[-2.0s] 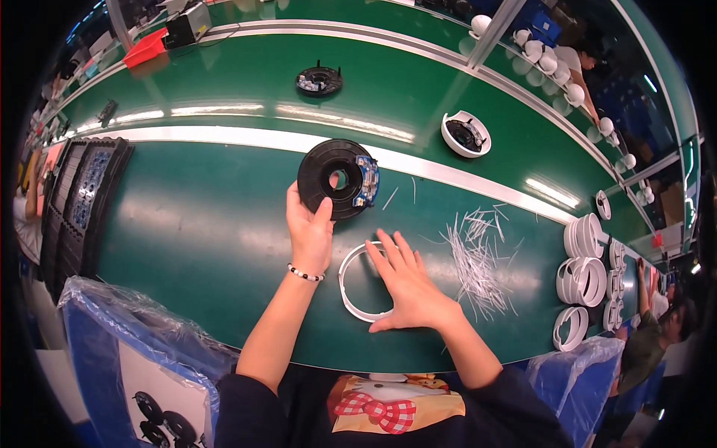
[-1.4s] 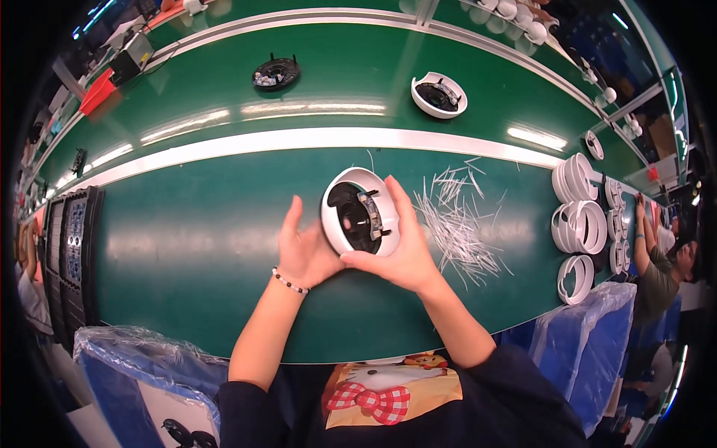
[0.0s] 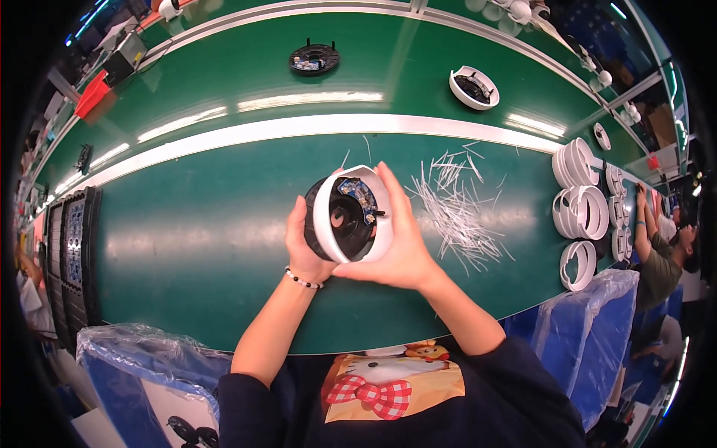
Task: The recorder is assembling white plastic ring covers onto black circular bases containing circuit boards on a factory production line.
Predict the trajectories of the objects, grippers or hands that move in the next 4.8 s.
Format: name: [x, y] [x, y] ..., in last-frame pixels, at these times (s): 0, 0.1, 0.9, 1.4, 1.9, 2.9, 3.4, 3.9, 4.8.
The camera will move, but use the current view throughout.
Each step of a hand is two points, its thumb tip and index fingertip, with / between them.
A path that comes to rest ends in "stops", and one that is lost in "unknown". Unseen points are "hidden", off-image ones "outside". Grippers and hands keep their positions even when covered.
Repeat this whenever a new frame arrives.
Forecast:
black circular base with circuit board: [342, 217] [342, 216] [334, 215] [346, 219] [296, 163] [323, 38] stops
white plastic ring cover: [352, 216] [349, 219] [336, 214] [346, 218] [299, 158] [324, 37] stops
black circular base with circuit board: [314, 59] [314, 59] [314, 59] [314, 59] [314, 59] [405, 56] [390, 95] [230, 184] [249, 191]
white plastic ring cover: [579, 265] [579, 265] [579, 265] [579, 265] [579, 265] [572, 261] hidden hidden [367, 241]
white plastic ring cover: [575, 268] [575, 268] [575, 268] [575, 268] [575, 268] [569, 262] hidden hidden [368, 248]
left hand: [296, 193]/[342, 175] [295, 194]/[335, 173] [277, 196]/[337, 178] [307, 207]/[344, 187] [255, 163]/[276, 148] [382, 57]/[364, 45] [368, 115]/[352, 101] [239, 210]/[223, 204] [254, 219]/[239, 206]
right hand: [338, 269]/[383, 165] [332, 273]/[380, 170] [327, 265]/[356, 163] [327, 258]/[370, 177] [422, 278]/[481, 219] [547, 277]/[557, 270] [556, 283]/[560, 273] [571, 245]/[589, 229] [336, 283]/[331, 236]

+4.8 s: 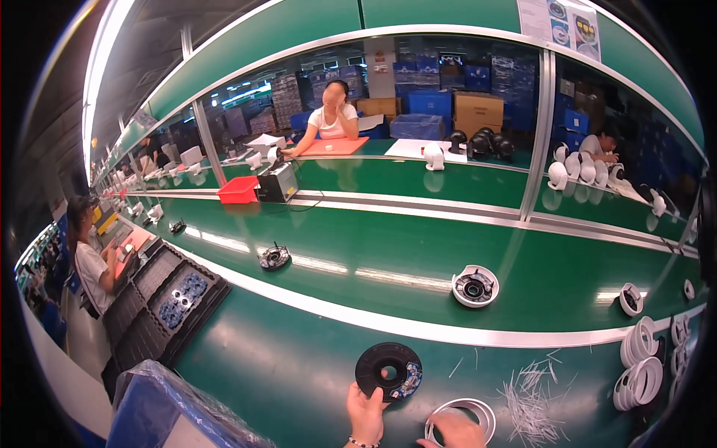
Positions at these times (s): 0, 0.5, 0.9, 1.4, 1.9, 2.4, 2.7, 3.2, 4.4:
black circular base with circuit board: [388, 372] [385, 371] [384, 373] [388, 379] [455, 383] [494, 400] [473, 398] [467, 399] [467, 395]
white plastic ring cover: [460, 423] [467, 419] [467, 420] [487, 412] [518, 391] [514, 399] [491, 401] [477, 402] [471, 396]
left hand: [380, 389]/[370, 376] [379, 388]/[367, 376] [381, 390]/[365, 374] [384, 394]/[376, 376] [460, 406]/[447, 376] [456, 380]/[497, 375] [440, 378]/[474, 372] [432, 378]/[473, 370] [420, 398]/[467, 368]
right hand: [425, 447]/[435, 416] outside/[479, 397] outside/[481, 394] [465, 442]/[508, 381] [486, 429]/[542, 361] [482, 438]/[540, 370] [466, 439]/[520, 368] [452, 435]/[508, 373] [447, 428]/[500, 358]

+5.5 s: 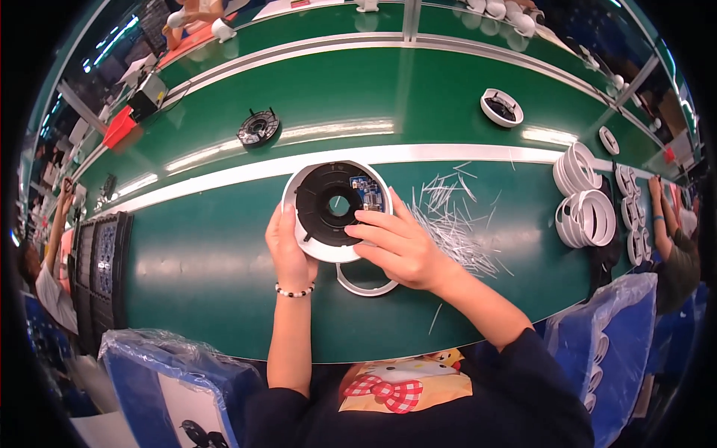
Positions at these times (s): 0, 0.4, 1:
black circular base with circuit board: [338, 205] [367, 199] [388, 110]
white plastic ring cover: [337, 207] [368, 202] [388, 109]
white plastic ring cover: [367, 270] [367, 270] [367, 255]
left hand: [281, 207]/[300, 192] [323, 184]/[330, 172] [367, 95]/[353, 100]
right hand: [369, 254]/[366, 248] [410, 234]/[441, 170] [382, 295]/[379, 284]

